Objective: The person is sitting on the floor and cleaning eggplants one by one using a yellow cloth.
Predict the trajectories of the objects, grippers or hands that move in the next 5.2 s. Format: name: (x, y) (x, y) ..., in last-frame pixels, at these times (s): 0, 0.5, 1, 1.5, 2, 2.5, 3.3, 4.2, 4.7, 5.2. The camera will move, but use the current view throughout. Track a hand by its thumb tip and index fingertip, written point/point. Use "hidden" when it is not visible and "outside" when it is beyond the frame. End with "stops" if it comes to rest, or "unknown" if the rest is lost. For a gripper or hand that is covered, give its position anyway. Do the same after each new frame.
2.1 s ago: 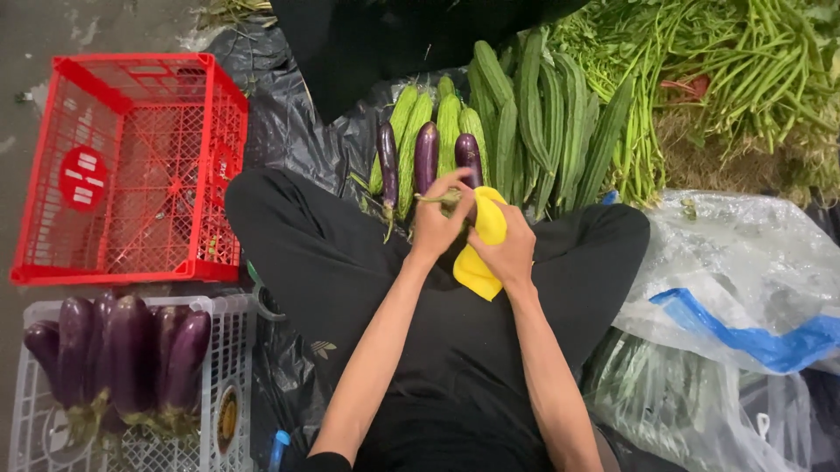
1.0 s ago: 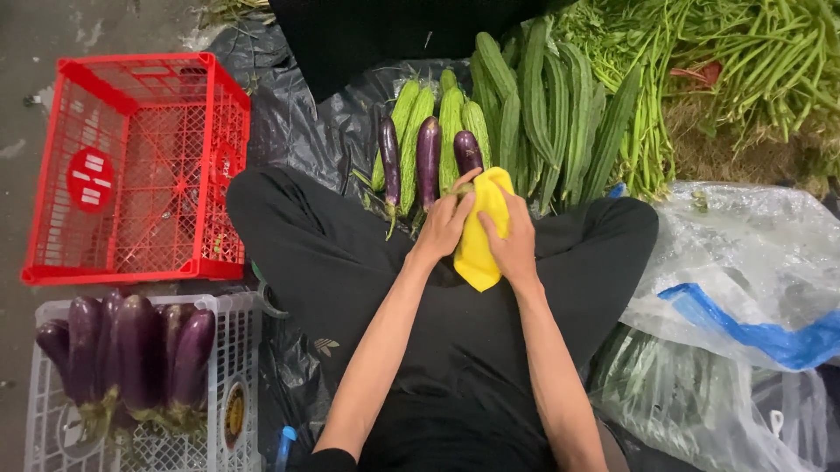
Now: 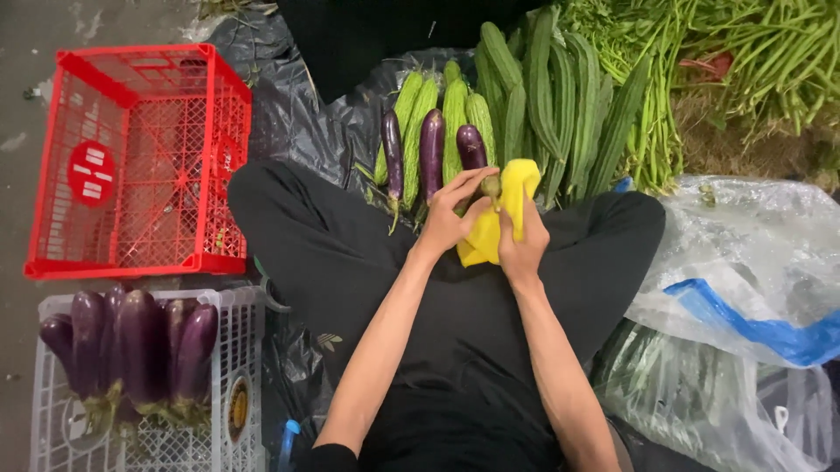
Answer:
yellow cloth: (499, 216) (491, 212) (491, 210) (507, 210) (476, 222) (479, 221) (463, 241) (493, 224) (482, 221) (491, 225)
curved purple eggplant: (487, 197) (480, 188) (475, 184) (467, 187) (451, 224) (453, 225) (453, 205) (474, 232) (466, 216) (479, 226)
left hand: (490, 194)/(495, 166) (484, 185)/(486, 159) (481, 182)/(478, 157) (446, 167)/(441, 152) (438, 170)/(469, 163) (447, 150)/(474, 156) (454, 167)/(483, 163) (493, 195)/(498, 173) (462, 180)/(471, 171) (486, 197)/(485, 170)
right hand: (507, 209)/(518, 186) (509, 206)/(509, 178) (506, 209)/(509, 179) (526, 213)/(541, 182) (475, 226)/(482, 191) (478, 211)/(465, 178) (462, 201)/(461, 194) (495, 210)/(512, 177) (484, 224)/(494, 187) (505, 211)/(521, 178)

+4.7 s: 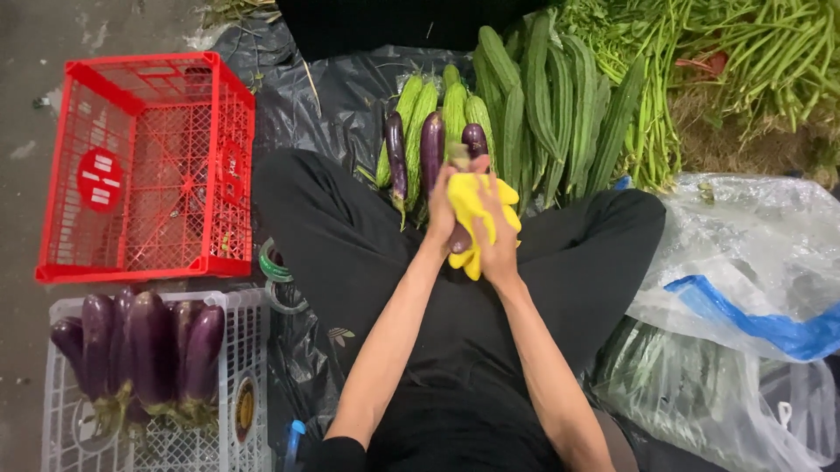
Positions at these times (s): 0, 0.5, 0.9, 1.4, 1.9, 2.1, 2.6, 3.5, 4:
yellow cloth: (475, 216) (484, 220) (474, 220) (458, 222) (506, 220) (484, 228) (483, 224) stops
curved purple eggplant: (461, 212) (474, 222) (463, 217) (436, 193) (464, 204) (449, 215) (441, 209) stops
left hand: (456, 177)/(464, 167) (481, 192)/(479, 166) (461, 180)/(458, 155) (434, 168)/(432, 157) (452, 173)/(445, 155) (437, 162)/(444, 162) (426, 157)/(438, 175) (422, 168)/(442, 154) (427, 165)/(440, 177)
right hand: (477, 218)/(486, 181) (498, 205)/(513, 172) (481, 212)/(482, 181) (421, 254)/(431, 223) (528, 189)/(517, 191) (489, 193)/(487, 211) (484, 187)/(482, 211) (481, 193)/(476, 199) (478, 192)/(475, 197)

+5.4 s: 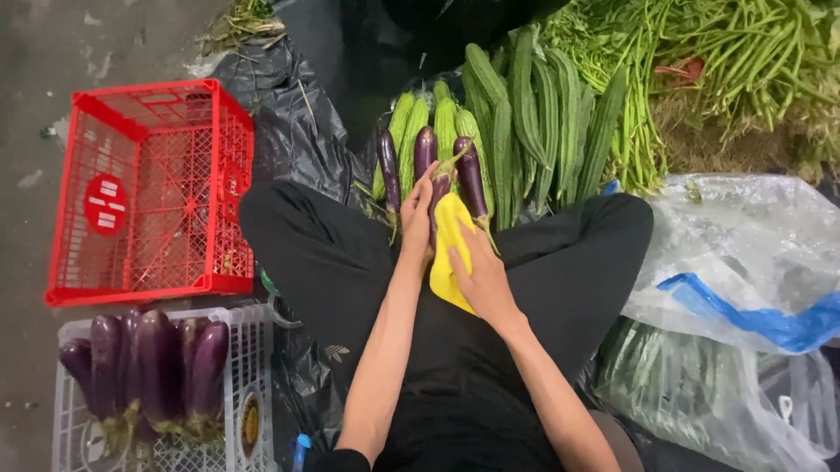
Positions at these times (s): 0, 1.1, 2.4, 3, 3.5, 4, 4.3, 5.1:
yellow cloth: (454, 252) (476, 256) (465, 233) (463, 231) (475, 223) (473, 213) (460, 220) (444, 231)
curved purple eggplant: (438, 203) (445, 215) (435, 237) (434, 235) (445, 231) (443, 237) (440, 229) (429, 215)
left hand: (430, 182)/(433, 163) (435, 180)/(447, 172) (441, 187)/(451, 178) (438, 195)/(450, 182) (455, 193)/(465, 174) (450, 191)/(460, 179) (447, 183)/(458, 170) (427, 182)/(439, 169)
right hand: (452, 252)/(454, 222) (461, 235)/(470, 250) (451, 230)/(459, 227) (454, 226)/(459, 229) (467, 223)/(481, 207) (470, 217)/(476, 202) (456, 235)/(461, 221) (423, 268)/(445, 215)

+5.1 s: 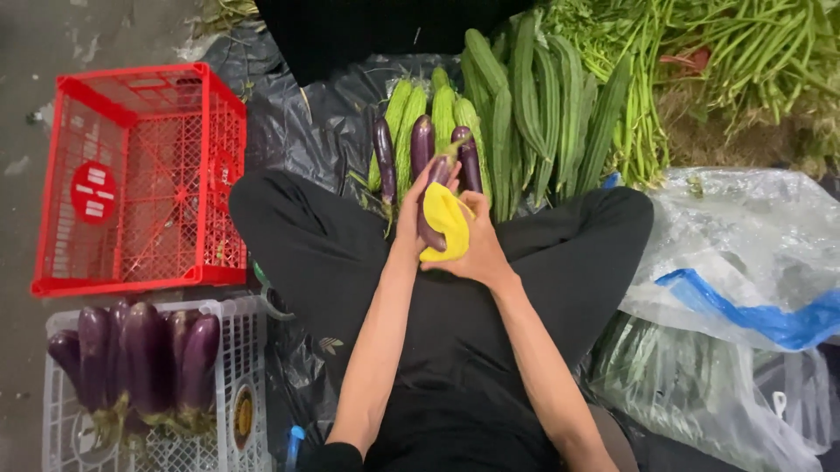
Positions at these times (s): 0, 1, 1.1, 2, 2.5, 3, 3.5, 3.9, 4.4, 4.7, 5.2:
yellow cloth: (446, 223) (454, 233) (456, 232) (457, 221) (452, 221) (498, 190) (453, 233) (485, 210) (508, 196) (464, 223) (458, 228)
curved purple eggplant: (430, 206) (445, 201) (439, 203) (437, 194) (432, 197) (453, 226) (431, 198) (452, 211) (475, 224) (447, 193) (425, 190)
left hand: (429, 171)/(441, 157) (431, 185)/(438, 182) (440, 182)/(451, 178) (435, 186)/(444, 167) (429, 181)/(442, 173) (455, 182)/(464, 178) (419, 169)/(434, 156) (445, 175)/(460, 167) (478, 201)/(481, 176) (434, 177)/(443, 159) (409, 169)/(427, 145)
right hand: (424, 261)/(448, 206) (438, 235)/(451, 218) (437, 237)/(451, 221) (428, 246)/(454, 210) (426, 246)/(450, 210) (475, 201)/(512, 182) (429, 254)/(461, 203) (465, 220)/(489, 196) (519, 211)/(518, 184) (451, 246)/(470, 193) (435, 244)/(454, 212)

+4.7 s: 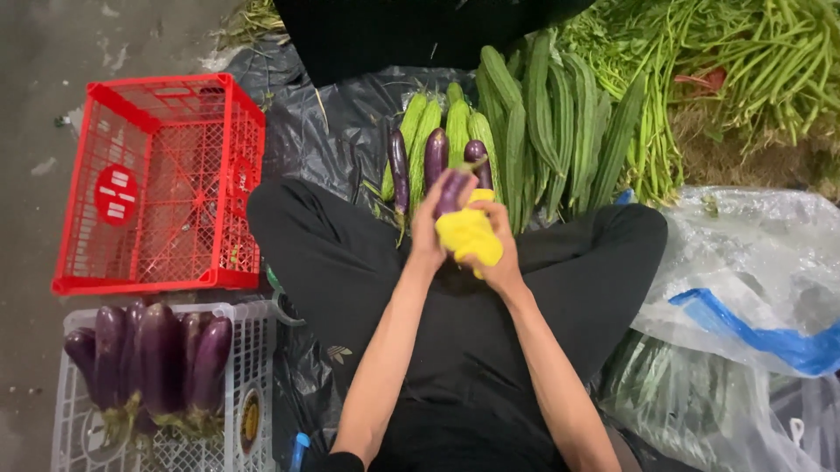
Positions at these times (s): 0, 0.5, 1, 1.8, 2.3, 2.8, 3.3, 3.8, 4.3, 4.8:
yellow cloth: (470, 233) (464, 238) (478, 241) (467, 249) (469, 256) (467, 246) (479, 260) (472, 248) (464, 237) (481, 258)
curved purple eggplant: (453, 203) (431, 200) (437, 213) (431, 199) (435, 213) (438, 213) (443, 214) (440, 209) (426, 217) (448, 231)
left hand: (441, 188)/(450, 170) (417, 180)/(434, 156) (411, 185)/(421, 181) (432, 202)/(434, 185) (419, 192)/(436, 171) (445, 193)/(449, 209) (428, 191)/(440, 193) (446, 192)/(445, 164) (385, 185)/(401, 167) (430, 206)/(431, 170)
right hand: (456, 256)/(476, 204) (440, 254)/(460, 222) (460, 248)/(478, 220) (461, 256)/(470, 212) (455, 259)/(457, 226) (453, 243)/(480, 204) (463, 261)/(468, 233) (463, 238)/(481, 197) (455, 242)/(467, 203) (461, 269)/(467, 215)

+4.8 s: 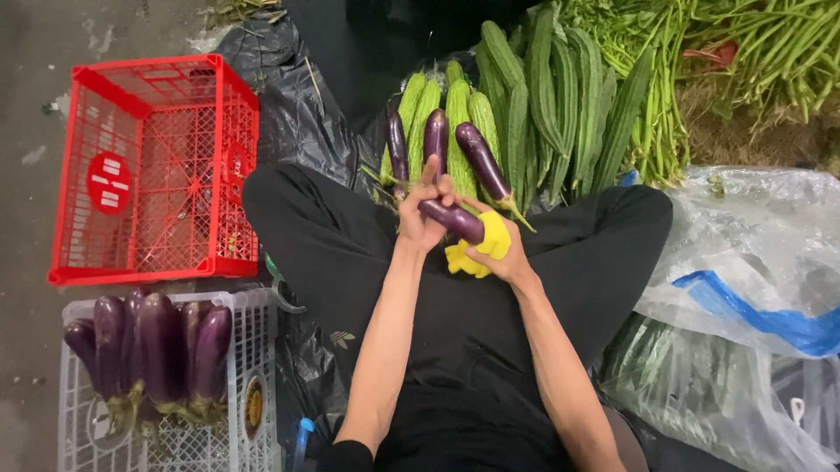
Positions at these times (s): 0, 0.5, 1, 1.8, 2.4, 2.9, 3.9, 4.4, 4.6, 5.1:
yellow cloth: (483, 244) (470, 240) (482, 253) (478, 238) (479, 242) (487, 244) (500, 236) (502, 230) (508, 240) (479, 213)
curved purple eggplant: (449, 216) (433, 216) (441, 233) (465, 209) (465, 217) (482, 220) (500, 188) (467, 176) (506, 217) (468, 210)
left hand: (431, 191)/(431, 154) (416, 183)/(412, 144) (417, 203)/(434, 153) (472, 192)/(483, 153) (497, 198)/(498, 175) (498, 207)/(513, 176) (503, 203)/(505, 196) (462, 188)/(479, 190) (518, 231)/(500, 238) (445, 182)/(456, 222)
right hand: (462, 255)/(469, 199) (443, 257)/(456, 201) (482, 237)/(457, 222) (447, 232)/(482, 195) (456, 234)/(467, 219) (508, 206)/(485, 227) (539, 185)/(539, 188) (580, 200)/(583, 201) (569, 204)/(564, 201) (468, 213)/(488, 174)

